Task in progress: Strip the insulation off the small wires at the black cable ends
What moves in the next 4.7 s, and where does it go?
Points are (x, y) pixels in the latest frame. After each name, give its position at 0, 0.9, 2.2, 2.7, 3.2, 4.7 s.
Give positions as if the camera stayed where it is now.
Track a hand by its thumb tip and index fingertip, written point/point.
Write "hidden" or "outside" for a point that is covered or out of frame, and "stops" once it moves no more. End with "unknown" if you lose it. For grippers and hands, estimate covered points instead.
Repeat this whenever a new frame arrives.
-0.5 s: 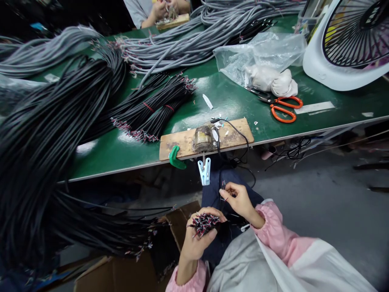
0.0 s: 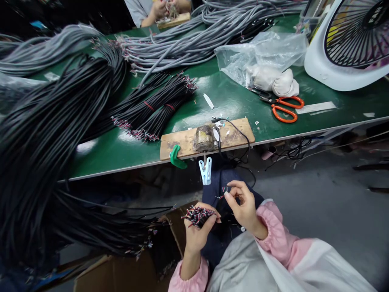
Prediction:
bundle of black cables with red and white wire ends: (199, 216) (199, 234) (198, 205) (197, 205) (193, 204) (184, 199)
left hand: (214, 213)/(214, 213) (220, 224)/(216, 230) (218, 200)/(211, 204) (217, 203)/(211, 206) (213, 199)/(209, 201) (208, 192)/(204, 196)
right hand: (226, 193)/(226, 187) (219, 213)/(217, 202) (219, 192)/(212, 195) (217, 193)/(213, 197) (210, 192)/(210, 197) (209, 157)/(201, 175)

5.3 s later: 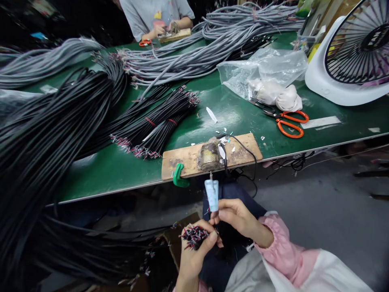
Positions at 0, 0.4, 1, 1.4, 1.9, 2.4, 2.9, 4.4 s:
bundle of black cables with red and white wire ends: (194, 236) (206, 239) (209, 243) (205, 242) (199, 244) (200, 243) (197, 243) (199, 255)
left hand: (215, 231)/(215, 240) (228, 231)/(222, 239) (230, 238)/(220, 244) (225, 232)/(221, 239) (218, 232)/(217, 239) (220, 231)/(217, 236) (218, 230)/(216, 236) (222, 241)/(219, 247)
right hand: (217, 213)/(211, 217) (217, 243)/(214, 232) (221, 255)/(215, 242) (217, 236)/(217, 237) (213, 238)/(213, 237) (217, 228)/(215, 229) (217, 228)/(215, 232) (221, 236)/(220, 241)

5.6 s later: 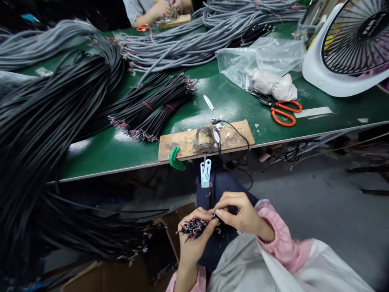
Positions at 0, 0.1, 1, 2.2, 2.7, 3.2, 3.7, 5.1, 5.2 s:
bundle of black cables with red and white wire ends: (194, 228) (194, 228) (196, 225) (193, 224) (194, 224) (194, 228) (188, 228) (180, 212) (179, 207)
left hand: (216, 218)/(213, 223) (217, 217)/(214, 223) (216, 214)/(213, 219) (214, 215)/(213, 218) (214, 214)/(211, 216) (216, 217)/(213, 222) (211, 215)/(208, 220) (203, 202)/(203, 209) (201, 197)/(201, 206)
right hand: (215, 211)/(212, 215) (215, 212)/(211, 216) (220, 209)/(218, 215) (217, 206)/(216, 211) (215, 206)/(214, 212) (215, 212)/(215, 218) (218, 214)/(217, 222) (197, 201)/(197, 207) (202, 192)/(200, 196)

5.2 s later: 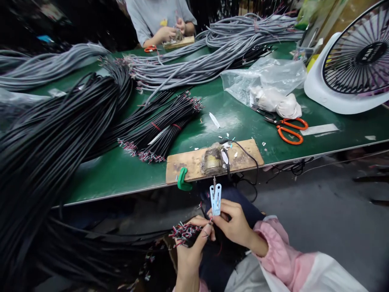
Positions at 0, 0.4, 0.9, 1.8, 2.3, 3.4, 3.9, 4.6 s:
bundle of black cables with red and white wire ends: (187, 234) (190, 231) (193, 238) (191, 233) (195, 245) hidden hidden (205, 235)
left hand: (210, 224)/(210, 233) (215, 223)/(212, 227) (217, 228)/(213, 234) (218, 218)/(213, 227) (217, 232)/(217, 243) unknown
right hand: (209, 215)/(207, 219) (215, 218)/(213, 223) (219, 206)/(217, 214) (225, 184)/(210, 205) (225, 229)/(225, 233) unknown

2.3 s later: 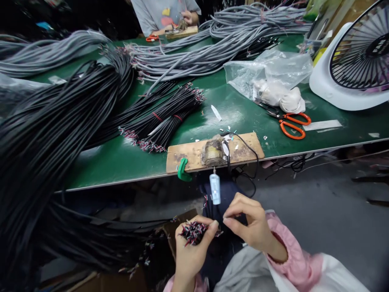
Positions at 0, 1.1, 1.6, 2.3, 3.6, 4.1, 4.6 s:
bundle of black cables with red and white wire ends: (194, 233) hidden hidden (203, 225) hidden (200, 218) (202, 227)

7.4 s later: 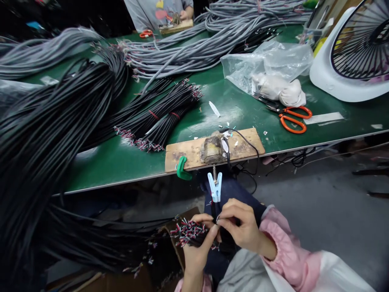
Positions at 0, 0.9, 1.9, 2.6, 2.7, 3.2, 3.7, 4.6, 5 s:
bundle of black cables with red and white wire ends: (190, 233) (192, 237) (197, 239) (203, 227) (201, 230) (194, 237) (199, 256) (202, 249) (201, 247)
right hand: (219, 219)/(217, 224) (224, 173)/(200, 191) (225, 180)/(206, 197) (217, 222)/(217, 224) (219, 220)/(219, 224) (222, 242)/(222, 249) (221, 249)/(217, 247) (225, 234)/(223, 240) (226, 231)/(222, 238)

